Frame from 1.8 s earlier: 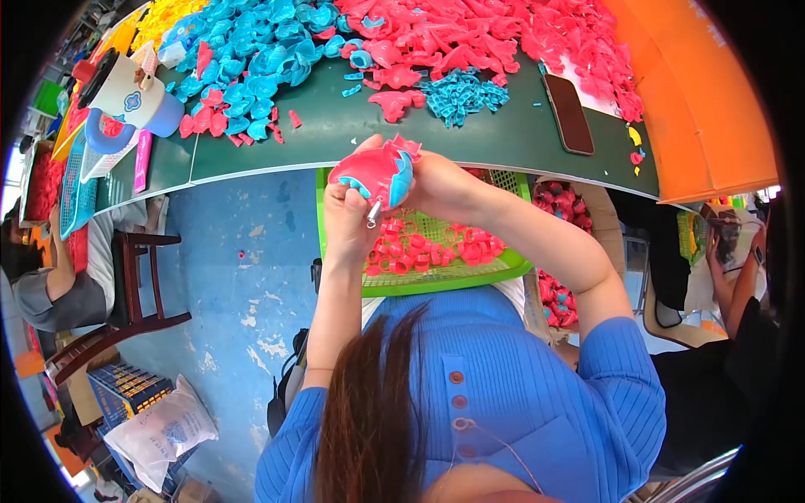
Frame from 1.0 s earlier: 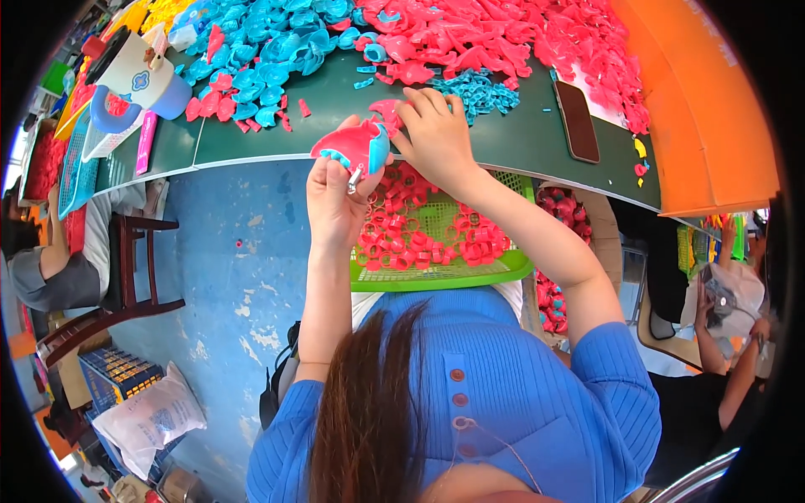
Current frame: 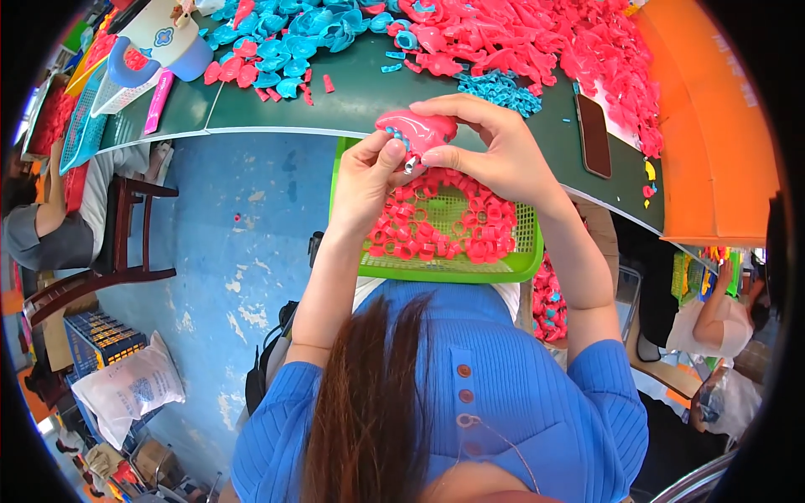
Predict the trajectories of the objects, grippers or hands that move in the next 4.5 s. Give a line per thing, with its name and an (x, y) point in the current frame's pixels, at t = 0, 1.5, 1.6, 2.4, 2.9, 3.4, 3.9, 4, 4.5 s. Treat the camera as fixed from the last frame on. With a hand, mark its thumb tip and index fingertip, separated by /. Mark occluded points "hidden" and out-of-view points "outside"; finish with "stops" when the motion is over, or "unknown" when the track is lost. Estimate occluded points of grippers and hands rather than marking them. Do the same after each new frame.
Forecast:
pink and blue toy body with metal pin: (410, 141) (418, 145) (418, 145) (431, 144) (432, 158) (445, 164) (417, 137) (420, 138) (425, 142)
pink plastic shell half: (420, 127) (427, 133) (427, 132) (441, 132) (439, 180) (454, 190) (428, 154) (432, 156) (437, 160)
left hand: (394, 138)/(411, 137) (402, 140)/(420, 145) (403, 141)/(420, 146) (411, 152)/(431, 140) (430, 187)/(410, 129) (442, 194)/(424, 136) (413, 155)/(394, 115) (417, 158)/(399, 119) (423, 160)/(407, 124)

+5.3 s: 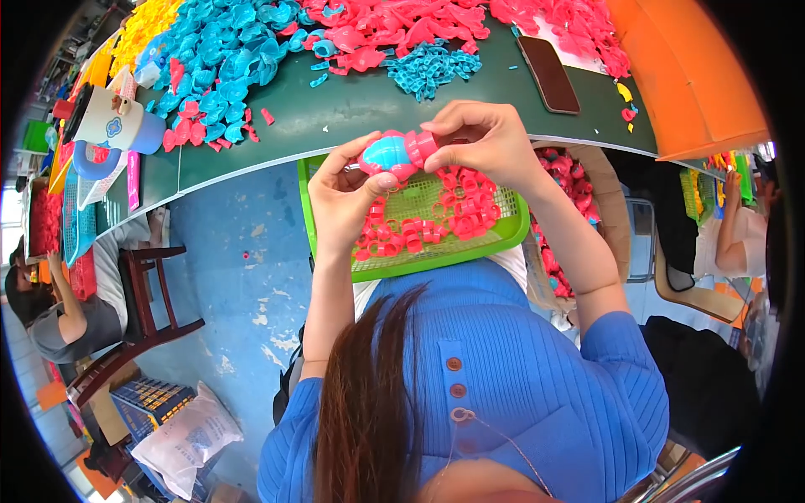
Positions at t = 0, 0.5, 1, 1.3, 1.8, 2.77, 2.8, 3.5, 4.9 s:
pink and blue toy body with metal pin: (392, 155) (440, 162) hidden hidden hidden hidden hidden hidden hidden
pink plastic ring cap: (425, 146) (468, 157) hidden hidden hidden hidden hidden hidden hidden
small blue toothed insert: hidden hidden hidden hidden hidden hidden hidden (477, 118) (391, 141)
left hand: (397, 175)/(374, 137) (443, 184)/(423, 146) (417, 155)/(413, 131) (404, 164)/(406, 149) (451, 248)/(460, 222) (383, 152)/(390, 119) (384, 154)/(388, 120) (405, 166)/(368, 126) (402, 166)/(367, 133)
right hand: (434, 160)/(429, 136) (444, 174)/(442, 131) (569, 193)/(572, 205) (573, 133)/(564, 145) (383, 224)/(398, 214) (424, 160)/(421, 150) (423, 166)/(419, 154) (480, 140)/(487, 123) (406, 159)/(404, 148)

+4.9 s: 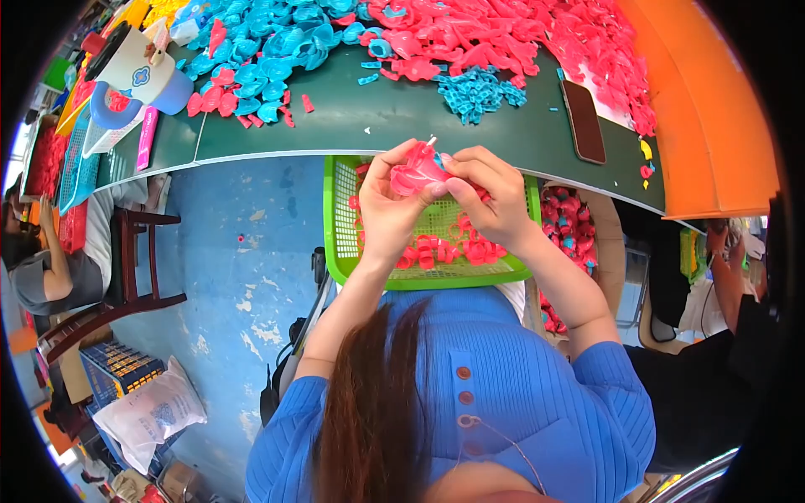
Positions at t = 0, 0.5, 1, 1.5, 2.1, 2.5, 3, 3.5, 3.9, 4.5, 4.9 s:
pink toy shell with metal pin: (416, 172) (364, 146) (354, 135) (413, 116) (435, 124) (431, 125) (429, 124) (427, 126) (427, 127) (426, 133) (409, 123)
small blue toothed insert: (439, 160) (387, 137) (380, 130) (441, 118) (455, 144) (451, 142) (450, 137) (448, 137) (447, 138) (443, 146) (417, 137)
blue curved plastic piece: hidden hidden (395, 17) (454, 77) (436, 92) (425, 94) (420, 91) (419, 94) (418, 95) (423, 103) (421, 105)
left hand: (444, 186)/(413, 145) (370, 151)/(353, 130) (357, 140)/(346, 119) (417, 126)/(402, 97) (420, 115)/(435, 118) (417, 116)/(429, 127) (416, 115)/(427, 124) (415, 115)/(418, 135) (415, 117)/(423, 131) (416, 124)/(422, 134) (429, 145)/(401, 101)
right hand: (451, 180)/(449, 168) (384, 57)/(393, 48) (404, 13)/(397, 8) (454, 67)/(452, 55) (454, 91)/(453, 81) (443, 95)/(442, 86) (439, 93)/(438, 85) (436, 99)/(436, 92) (434, 100)/(434, 93) (441, 107)/(437, 97) (429, 99)/(436, 96)

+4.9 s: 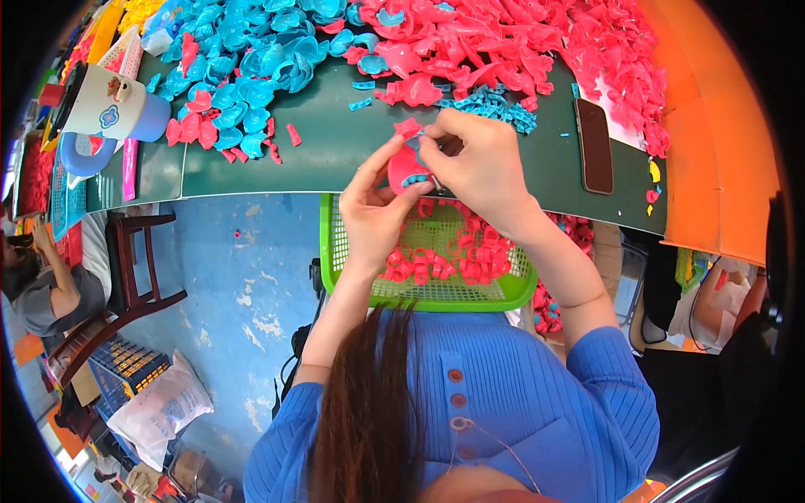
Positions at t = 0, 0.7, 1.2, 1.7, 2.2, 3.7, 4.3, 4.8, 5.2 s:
pink toy shell with metal pin: (406, 163) (319, 153) (261, 167) (330, 164) (386, 187) (460, 163) (489, 166) (401, 163) (405, 180)
small blue toothed insert: (415, 180) (309, 167) (250, 180) (317, 169) (369, 180) hidden hidden hidden hidden
blue curved plastic piece: (420, 146) (343, 151) (281, 157) (358, 164) hidden (456, 166) (485, 166) (393, 161) (399, 178)
pink plastic shell half: (411, 91) (412, 108) (393, 137) (402, 149) (389, 170) (464, 147) (490, 186) (406, 179) (413, 196)
left hand: (428, 189)/(398, 136) (316, 168)/(305, 137) (252, 182)/(252, 150) (316, 176)/(330, 147) (372, 191)/(385, 148) (455, 175)/(431, 131) (493, 194)/(475, 141) (408, 185)/(382, 142) (408, 200)/(391, 157)
right hand: (430, 139)/(437, 135) (429, 93)/(423, 93) (377, 153)/(372, 134) (413, 168)/(405, 132) (406, 207)/(385, 151) (468, 200)/(479, 137) (510, 181)/(503, 148) (432, 247)/(430, 242) (418, 248)/(418, 247)

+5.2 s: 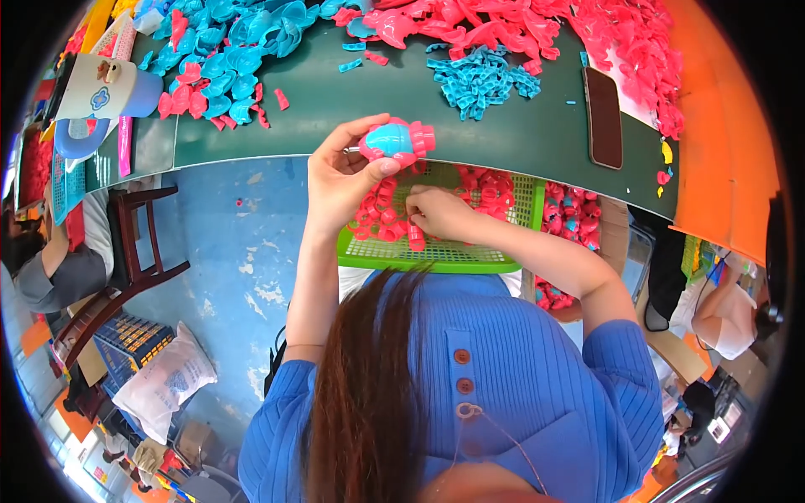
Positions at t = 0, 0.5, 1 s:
pink toy shell with metal pin: (395, 142) (436, 139) (488, 158)
blue curved plastic piece: (389, 140) (429, 136) (480, 153)
pink plastic shell half: (404, 158) (440, 159) (490, 177)
pink plastic ring cap: (414, 216) (478, 145) (521, 164)
left hand: (398, 162)/(381, 118) (434, 164)/(428, 111) (486, 183)/(476, 126)
right hand: (416, 215)/(416, 213) (492, 140)/(486, 131) (530, 177)/(526, 149)

